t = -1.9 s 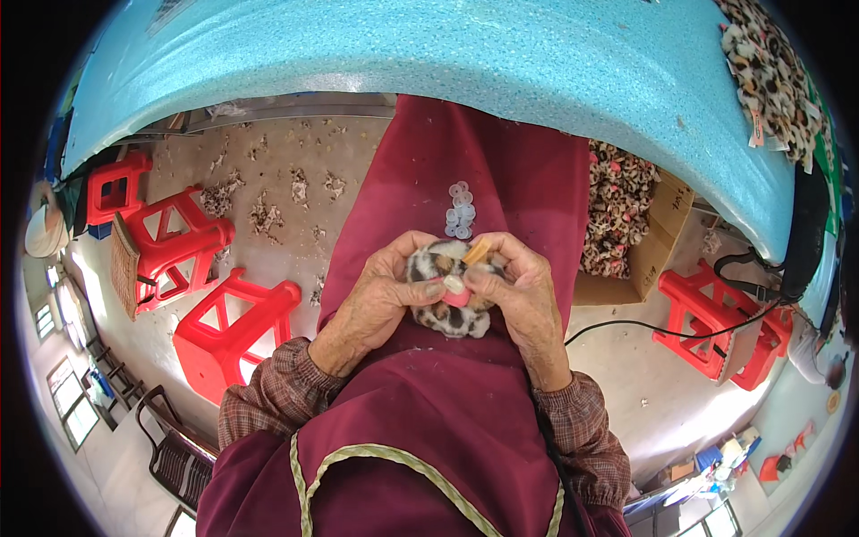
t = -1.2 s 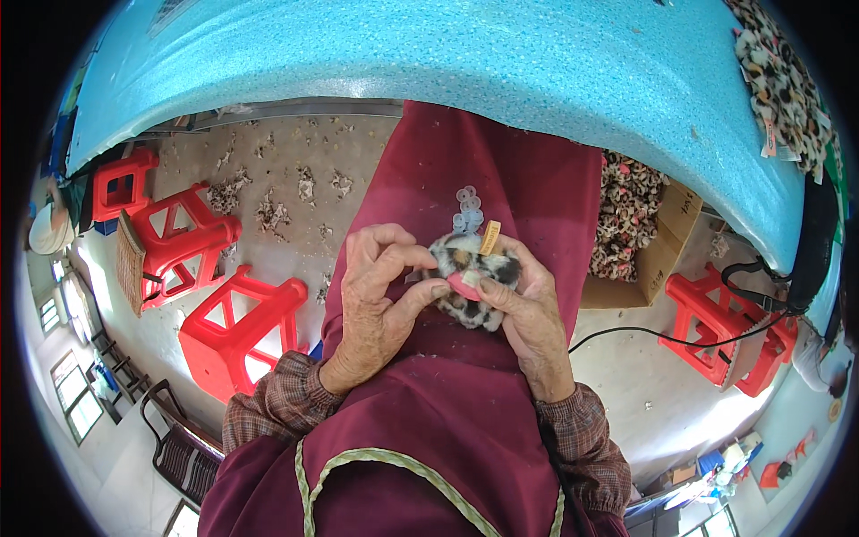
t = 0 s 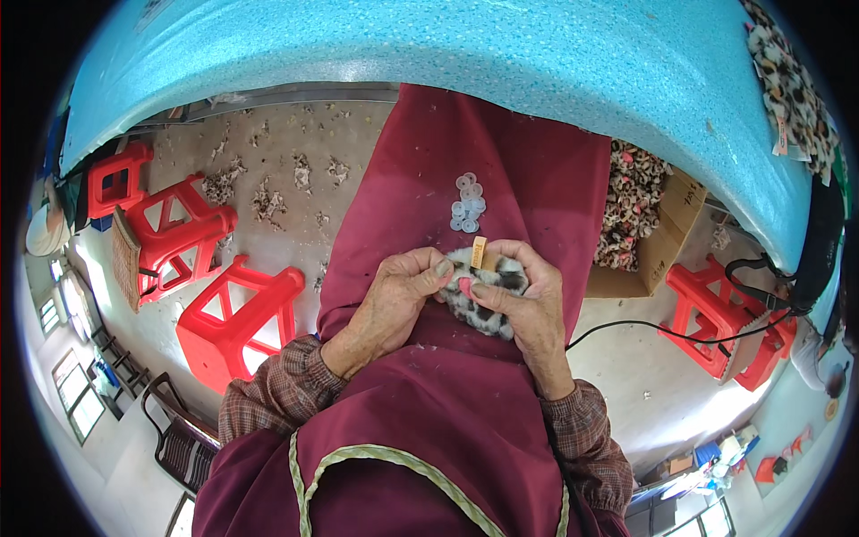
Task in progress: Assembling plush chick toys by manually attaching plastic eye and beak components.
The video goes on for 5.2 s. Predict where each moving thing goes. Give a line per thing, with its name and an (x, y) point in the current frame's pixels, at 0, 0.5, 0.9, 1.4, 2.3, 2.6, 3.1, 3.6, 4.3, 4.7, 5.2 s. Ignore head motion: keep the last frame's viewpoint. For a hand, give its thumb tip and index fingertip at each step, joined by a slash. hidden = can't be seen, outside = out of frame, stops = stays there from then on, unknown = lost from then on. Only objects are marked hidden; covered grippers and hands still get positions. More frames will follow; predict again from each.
leopard-print plush toy: (481, 290) (474, 268) (465, 267) (472, 284) (484, 268) (463, 274) (465, 295) (458, 308) stops
left hand: (448, 261)/(447, 277) (472, 284)/(452, 246) (467, 290)/(451, 223) (471, 291)/(456, 250) (469, 286)/(474, 261) (459, 283)/(470, 261) (452, 263)/(451, 252) (449, 297)/(456, 285) (436, 281)/(464, 271) (437, 274)/(462, 266) (442, 281)/(465, 274)
right hand: (469, 286)/(483, 252) (475, 283)/(484, 247) (492, 289)/(484, 256) (493, 281)/(487, 249) (478, 295)/(488, 283) (496, 285)/(492, 272) (494, 269)/(485, 267) (483, 290)/(486, 275) (494, 281)/(499, 270) (496, 286)/(502, 276) (500, 287)/(509, 278)

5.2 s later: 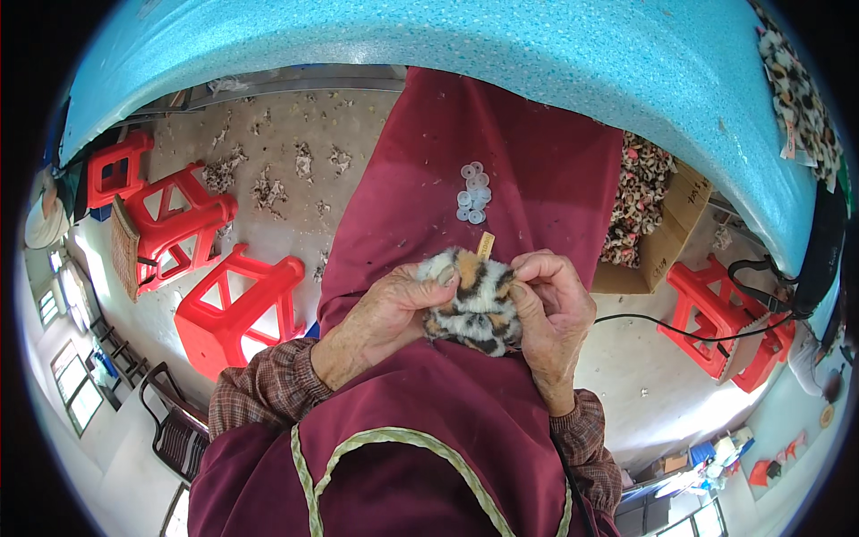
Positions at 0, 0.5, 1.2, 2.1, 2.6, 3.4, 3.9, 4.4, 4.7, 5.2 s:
leopard-print plush toy: (470, 301) (465, 292) (437, 256) (442, 243) (454, 228) (477, 247) (475, 250) (480, 248) (482, 252) (476, 294)
black and white plastic eye: hidden hidden outside (654, 17) (690, 26) (527, 240) (509, 266) (508, 263) (504, 272) (496, 298)
left hand: (451, 274)/(473, 267) (445, 271)/(465, 261) (411, 229)/(430, 218) (412, 210)/(441, 199) (418, 193)/(461, 180) (446, 209)/(486, 202) (469, 227)/(486, 217) (479, 254)/(486, 230) (496, 292)/(493, 248) (486, 307)/(481, 275)
right hand: (509, 281)/(518, 272) (490, 270)/(494, 260) (613, 0)/outside (659, 35)/(659, 3) (692, 34)/(685, 13) (521, 254)/(527, 224) (508, 273)/(510, 251) (509, 272)/(512, 249) (511, 273)/(511, 257) (504, 295)/(499, 280)

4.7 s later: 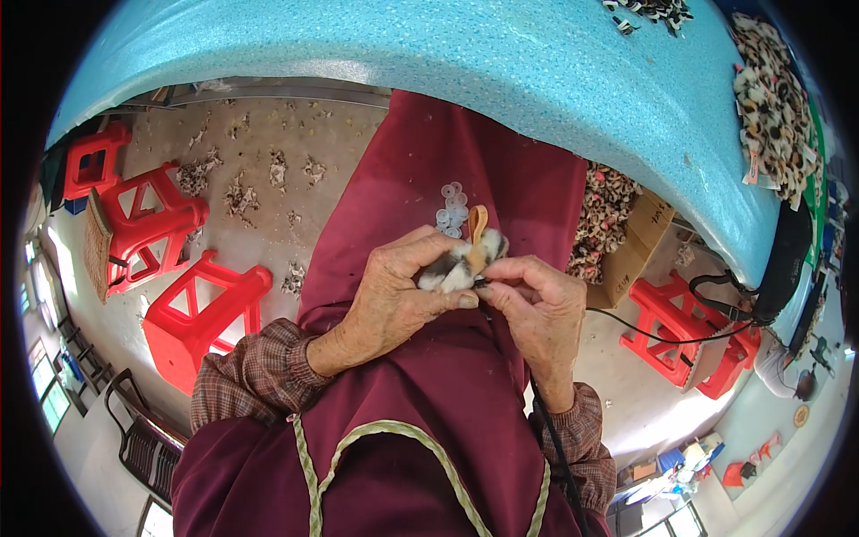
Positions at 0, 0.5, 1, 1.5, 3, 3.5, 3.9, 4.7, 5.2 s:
leopard-print plush toy: (460, 264) (454, 304) (451, 335) (435, 364) (413, 374) (407, 385) (408, 378) (405, 369) (402, 372)
black and white plastic eye: (481, 283) (472, 308) hidden hidden hidden hidden hidden hidden hidden
left hand: (474, 302)/(470, 261) (463, 317)/(458, 286) (430, 340)/(463, 311) (426, 366)/(430, 360) (383, 395)/(395, 377) (387, 403)/(378, 390) (392, 402)/(396, 385) (381, 390)/(379, 378) (384, 387)/(388, 367)
right hand: (486, 284)/(487, 269) (480, 305)/(475, 291) (467, 322)/(465, 299) (443, 381)/(457, 367) (432, 380)/(425, 363) (432, 394)/(423, 387) (431, 400)/(432, 401) stops

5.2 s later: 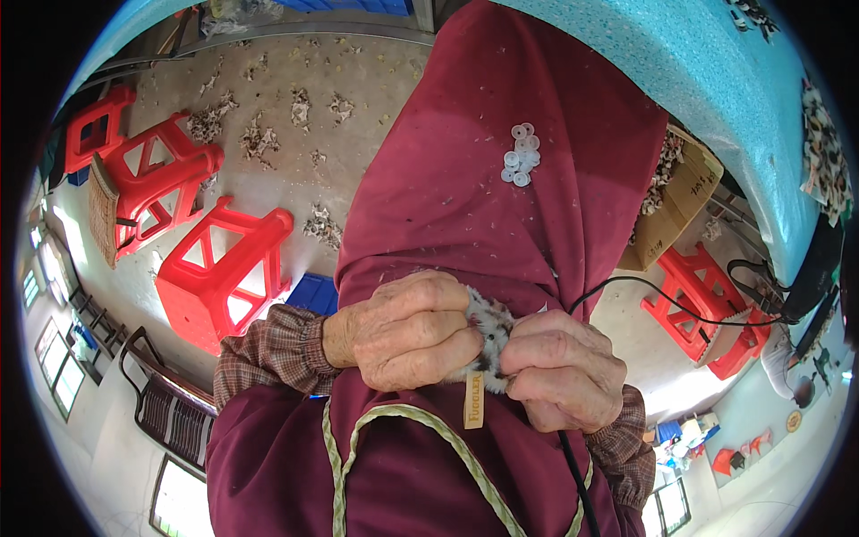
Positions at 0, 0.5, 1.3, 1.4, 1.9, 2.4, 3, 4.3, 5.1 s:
leopard-print plush toy: (485, 341) (480, 346) (489, 355) (484, 352) (499, 348) (493, 351) (489, 351) (479, 318) (483, 322)
translucent plastic washer: hidden hidden (519, 185) (523, 184) (507, 287) (486, 319) (491, 316) hidden hidden
left hand: (457, 355)/(473, 336) (456, 321)/(469, 311) (461, 337)/(496, 325) (457, 336)/(491, 324) (474, 353)/(491, 342) (466, 345)/(493, 338) (448, 340)/(488, 323) (483, 323)/(476, 288) (491, 320)/(486, 294)
right hand: (512, 374)/(519, 377) (489, 354)/(514, 340) (527, 186)/(524, 173) (529, 185)/(526, 177) (512, 284)/(505, 263) (499, 314)/(493, 296) (502, 321)/(500, 305) (482, 324)/(504, 298) (488, 334)/(520, 299)

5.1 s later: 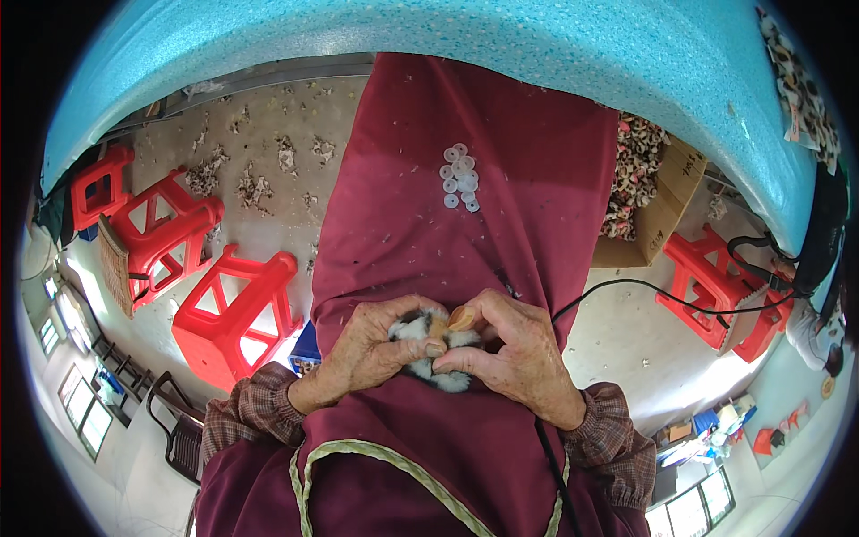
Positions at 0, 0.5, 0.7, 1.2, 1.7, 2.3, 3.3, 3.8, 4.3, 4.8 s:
leopard-print plush toy: (434, 349) (436, 352) (433, 352) (426, 331) (430, 318) (433, 310) (440, 306) (441, 311) (441, 315) (438, 299)
black and white plastic eye: hidden hidden hidden hidden hidden (430, 297) (435, 296) (434, 303) (431, 298) (426, 278)
left hand: (441, 346)/(440, 321) (440, 353)/(438, 326) (438, 354)/(436, 327) (430, 331)/(425, 299) (427, 302)/(432, 280) (441, 318)/(451, 278) (447, 310)/(456, 270) (449, 320)/(460, 273) (440, 316)/(459, 274) (436, 298)/(447, 256)
right hand: (436, 361)/(467, 324) (432, 371)/(464, 338) (430, 371)/(463, 340) (461, 320)/(463, 297) (462, 312)/(458, 288) (494, 249)/(477, 245) (483, 273)/(478, 280) (483, 278)/(482, 283) (476, 285)/(478, 298) (504, 282)/(501, 268)

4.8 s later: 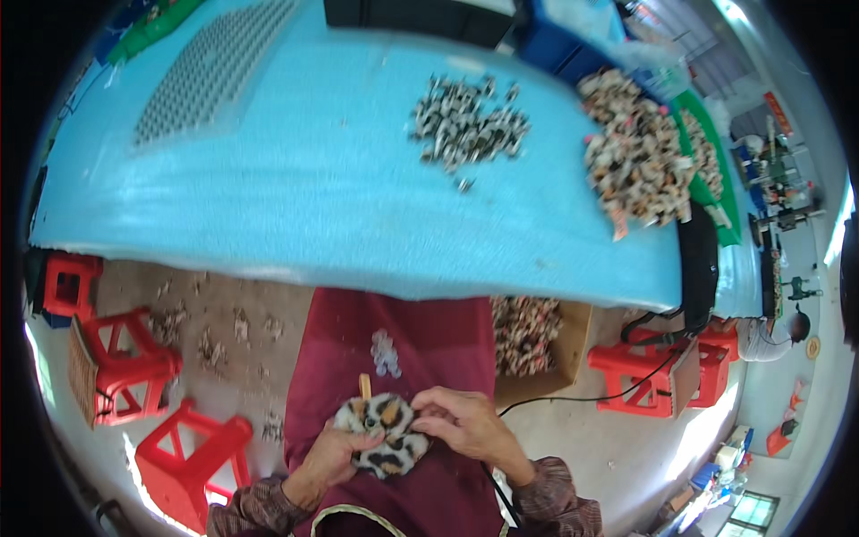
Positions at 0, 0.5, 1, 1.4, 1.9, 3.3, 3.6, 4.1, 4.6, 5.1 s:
leopard-print plush toy: (383, 434) (380, 414) (371, 394) (386, 362) (398, 376) (427, 371) (437, 380) (436, 379) (436, 370) (434, 388)
black and white plastic eye: (372, 420) (368, 403) (372, 373) (376, 345) hidden (422, 357) (427, 364) (429, 366) (438, 370) hidden
black and white plastic eye: (463, 184) (463, 184) (484, 207) (459, 344) (463, 369) (466, 373) (472, 364) (494, 368) (468, 377) hidden
left hand: (381, 432)/(385, 405) (377, 410)/(381, 387) (371, 376)/(371, 353) (383, 353)/(385, 326) (400, 372)/(400, 339) (432, 365)/(436, 343) (439, 371)/(447, 346) (445, 372)/(450, 349) (450, 378)/(448, 355) (452, 408)/(440, 380)
right hand: (424, 413)/(421, 405) (483, 184)/(476, 162) (483, 206)/(484, 197) (463, 340)/(455, 330) (464, 369)/(456, 355) (471, 378)/(469, 360) (472, 370)/(470, 353) (490, 378)/(493, 359) (473, 384)/(471, 367) (452, 398)/(449, 391)

